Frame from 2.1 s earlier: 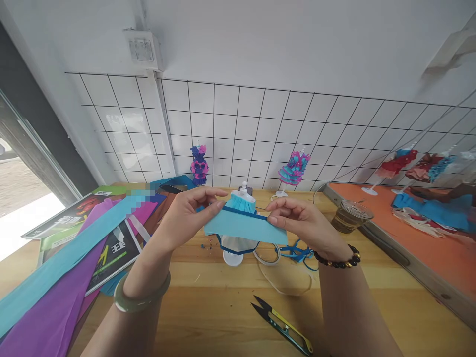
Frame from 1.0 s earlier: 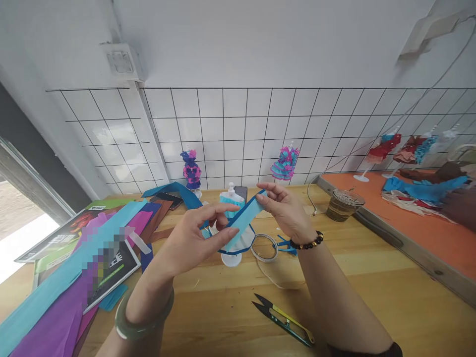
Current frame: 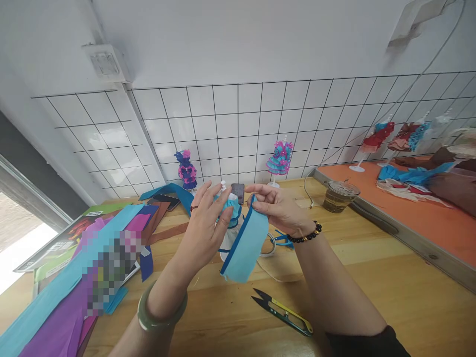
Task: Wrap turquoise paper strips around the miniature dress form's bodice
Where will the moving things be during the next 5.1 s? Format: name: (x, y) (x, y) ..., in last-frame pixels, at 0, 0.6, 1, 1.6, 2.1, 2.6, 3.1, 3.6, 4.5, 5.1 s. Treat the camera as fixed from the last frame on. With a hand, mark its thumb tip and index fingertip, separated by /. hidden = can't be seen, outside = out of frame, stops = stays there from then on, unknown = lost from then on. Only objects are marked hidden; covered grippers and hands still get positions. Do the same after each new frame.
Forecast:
turquoise paper strip with dark blue edge: (246, 244) (224, 253) (217, 243) (213, 242) (211, 244) (213, 244) (221, 238) (256, 305) (257, 311) (248, 300)
miniature dress form with turquoise and white dress: (231, 218) (217, 221) (226, 247) (228, 252) (227, 253) (227, 254) (225, 250) (222, 236) (214, 225) (211, 219)
left hand: (229, 209)/(234, 189) (217, 203)/(214, 202) (219, 206)/(218, 204) (219, 208)/(225, 204) (220, 209)/(224, 204) (217, 208)/(222, 201) (215, 203)/(224, 198) (217, 206)/(223, 198) (215, 204)/(216, 193) (210, 200)/(213, 184)
right hand: (253, 206)/(246, 191) (240, 212)/(234, 198) (237, 207)/(239, 203) (234, 207)/(238, 205) (232, 210)/(235, 206) (233, 213)/(236, 208) (240, 210)/(241, 202) (266, 245)/(257, 233) (262, 242)/(253, 231) (257, 239)/(247, 227)

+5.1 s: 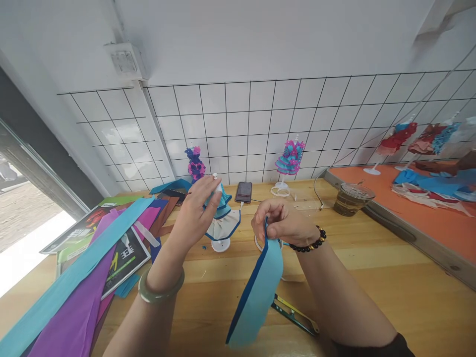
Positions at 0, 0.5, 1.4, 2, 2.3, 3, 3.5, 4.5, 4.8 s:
turquoise paper strip with dark blue edge: (258, 292) (261, 293) (262, 295) (260, 295) (259, 294) (256, 285) (237, 258) (245, 211) (248, 204)
miniature dress form with turquoise and white dress: (221, 214) (220, 215) (222, 222) (221, 221) (218, 221) (228, 225) stops
left hand: (221, 195)/(224, 180) (217, 196)/(222, 180) (221, 198)/(227, 182) (206, 197)/(223, 184) (208, 194)/(215, 171) (221, 196)/(217, 173) (223, 199)/(221, 176) (248, 233)/(245, 197) (223, 216)/(238, 204)
right hand: (268, 235)/(258, 223) (270, 235)/(259, 223) (270, 236)/(259, 223) (268, 235)/(257, 223) (267, 235)/(256, 224) (262, 229)/(254, 222) (252, 212)/(252, 210) (267, 187)/(268, 181) (275, 182)/(279, 180)

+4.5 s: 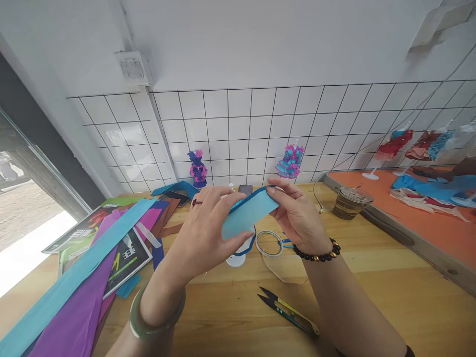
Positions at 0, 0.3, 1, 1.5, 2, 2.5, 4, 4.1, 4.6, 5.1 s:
turquoise paper strip with dark blue edge: (248, 212) (250, 205) (235, 188) (235, 176) (230, 187) (231, 187) (233, 188) (233, 188) (233, 191) (228, 191)
left hand: (250, 233)/(248, 198) (226, 217)/(240, 205) (202, 199)/(221, 183) (218, 196)/(218, 171) (214, 194)/(209, 174) (219, 198)/(199, 165) (226, 200)/(204, 166) (225, 199)/(203, 166) (225, 198)/(204, 166) (225, 198)/(206, 170)
right hand: (269, 189)/(269, 183) (276, 184)/(280, 183) (266, 190)/(267, 177) (264, 184)/(263, 171) (257, 187)/(255, 177) (252, 190)/(256, 175) (255, 190)/(256, 178) (254, 190)/(256, 179) (247, 197)/(249, 192) (241, 203)/(241, 202)

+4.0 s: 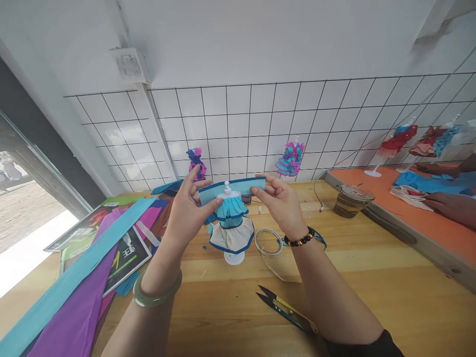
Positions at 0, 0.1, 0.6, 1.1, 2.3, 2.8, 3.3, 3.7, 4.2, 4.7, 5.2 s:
left hand: (223, 199)/(201, 164) (222, 198)/(200, 164) (223, 197)/(201, 164) (222, 197)/(203, 168) (220, 196)/(208, 173) (220, 198)/(209, 173) (222, 198)/(210, 173) (224, 199)/(212, 174) (220, 195)/(214, 176) (216, 194)/(211, 175) (219, 198)/(210, 172)
right hand: (252, 188)/(254, 177) (252, 189)/(254, 177) (244, 195)/(247, 191) (239, 202)/(239, 200) (242, 199)/(246, 211) (237, 203)/(237, 204) (236, 203)/(236, 204) (237, 202)/(237, 204) (244, 193)/(245, 205) (246, 190)/(246, 202) (240, 198)/(242, 198)

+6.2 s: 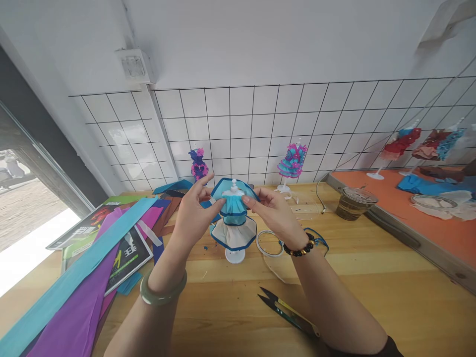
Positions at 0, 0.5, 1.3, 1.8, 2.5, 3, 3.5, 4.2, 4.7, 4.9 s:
left hand: (224, 200)/(214, 173) (223, 199)/(216, 172) (217, 197)/(206, 169) (218, 196)/(207, 170) (217, 193)/(206, 169) (228, 199)/(210, 168) (228, 198)/(209, 169) (227, 198)/(212, 170) (215, 186)/(210, 173) (212, 185)/(205, 170)
right hand: (242, 197)/(248, 205) (244, 193)/(248, 202) (245, 195)/(249, 189) (245, 197)/(246, 190) (245, 196)/(249, 185) (247, 195)/(248, 192) (254, 188)/(251, 202) (255, 187)/(252, 189) (258, 187)/(258, 187) (258, 187)/(253, 185)

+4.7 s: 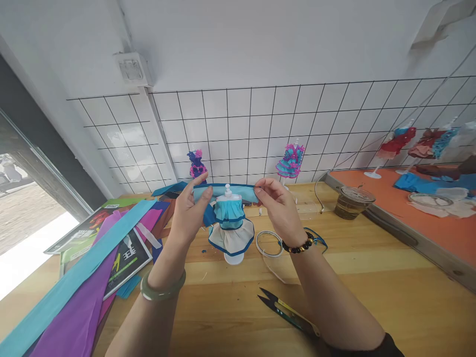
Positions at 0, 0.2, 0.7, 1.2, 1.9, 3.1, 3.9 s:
left hand: (213, 188)/(208, 174) (210, 187)/(203, 172) (203, 184)/(196, 169) (203, 186)/(195, 168) (213, 196)/(211, 187) (217, 200)/(214, 201) (222, 200)/(221, 202)
right hand: (256, 188)/(256, 188) (256, 188)/(251, 186) (256, 188)/(251, 186) (250, 192)/(248, 187) (251, 192)/(249, 191) (243, 202)/(249, 204) (241, 203)/(242, 202)

